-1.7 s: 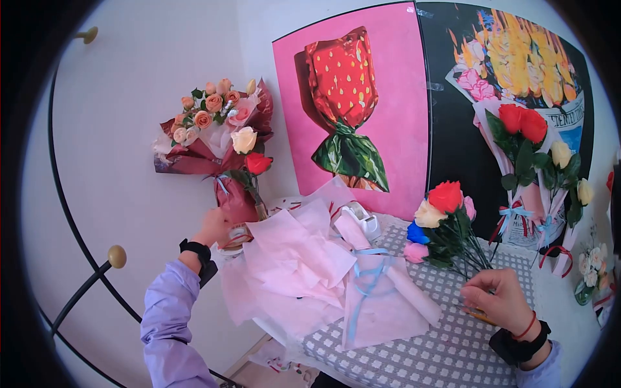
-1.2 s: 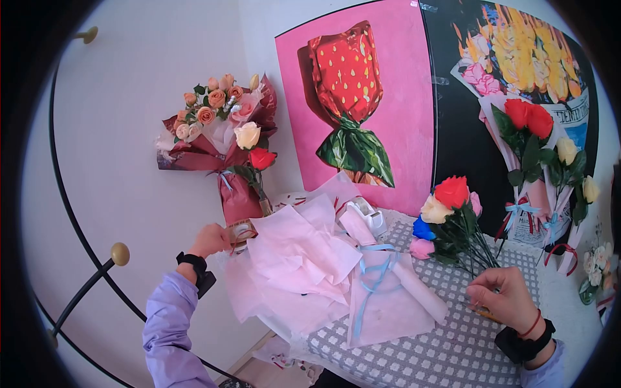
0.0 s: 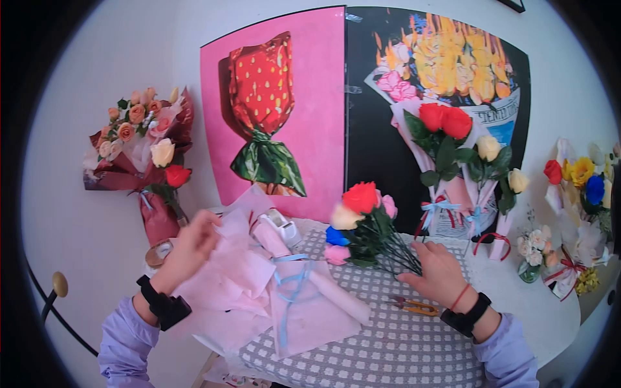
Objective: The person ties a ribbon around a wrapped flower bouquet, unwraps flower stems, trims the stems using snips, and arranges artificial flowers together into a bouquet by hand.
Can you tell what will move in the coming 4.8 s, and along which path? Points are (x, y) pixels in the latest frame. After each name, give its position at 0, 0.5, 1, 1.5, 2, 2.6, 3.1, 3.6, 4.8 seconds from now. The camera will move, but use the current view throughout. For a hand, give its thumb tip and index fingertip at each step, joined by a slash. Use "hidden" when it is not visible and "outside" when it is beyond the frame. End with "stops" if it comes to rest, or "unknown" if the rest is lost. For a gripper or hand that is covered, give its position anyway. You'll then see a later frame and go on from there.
bunch of multicolored artificial roses: (365, 233) (365, 229) (361, 232) (369, 180) (361, 128) (298, 148) (363, 260) (332, 256) (326, 279)
red artificial rose: (360, 198) (360, 198) (355, 199) (297, 213) (360, 260) (360, 260) hidden hidden hidden
left hand: (216, 235)/(217, 235) (377, 278)/(370, 259) (387, 254)/(389, 266) (342, 262)/(349, 271) (391, 260)/(369, 236) (343, 216)/(337, 210) (338, 254)/(333, 245) (340, 254)/(337, 243) (347, 243)/(342, 232)
right hand: (404, 278)/(415, 248) (392, 276)/(408, 251) (392, 282)/(397, 264) (400, 246)/(405, 237) (393, 231)/(406, 205) (343, 258)/(363, 208) outside/(385, 351) (484, 295)/(513, 210) (406, 350)/(413, 336)

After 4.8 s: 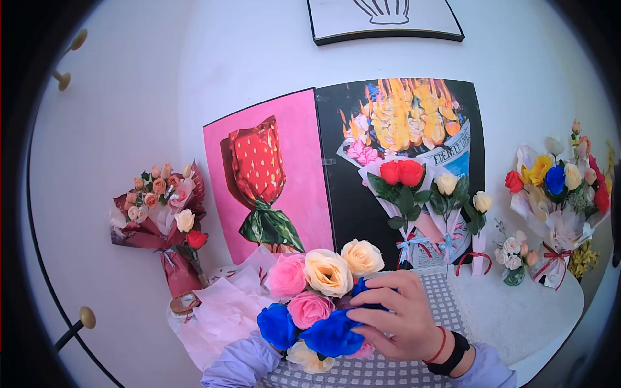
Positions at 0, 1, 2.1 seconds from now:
bunch of multicolored artificial roses: (318, 305) (297, 284) (319, 301)
left hand: (335, 281)/(332, 274) (325, 289)/(324, 279) (330, 291)/(330, 279)
right hand: (360, 330)/(356, 315) (361, 304)/(358, 291) (368, 324)/(387, 267)

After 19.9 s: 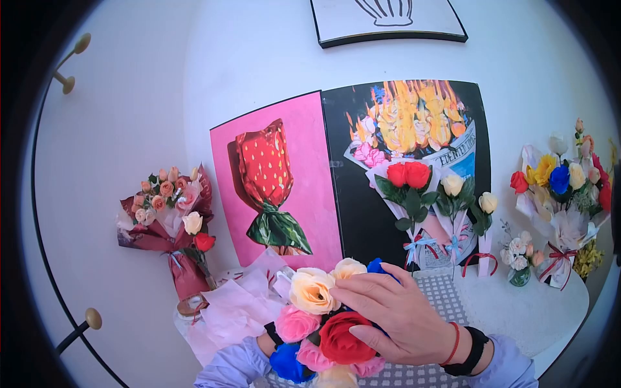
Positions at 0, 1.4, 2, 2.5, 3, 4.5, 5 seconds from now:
bunch of multicolored artificial roses: (330, 322) (319, 310) (317, 306) (341, 310) (348, 297) (336, 306) (333, 308)
red artificial rose: (346, 337) (318, 317) (315, 310) (364, 310) (376, 292) (349, 314) (345, 315)
left hand: (320, 328)/(324, 314) (312, 335)/(314, 323) (335, 311)/(336, 298) (339, 310)/(339, 297) (331, 308)/(333, 289) (309, 303)/(314, 289) (306, 302)/(311, 288)
right hand: (358, 331)/(342, 295) (367, 312)/(379, 265) (379, 318)/(377, 311) (366, 338)/(357, 319) (334, 356)/(331, 348) (357, 352)/(364, 355) (349, 360)/(360, 359)

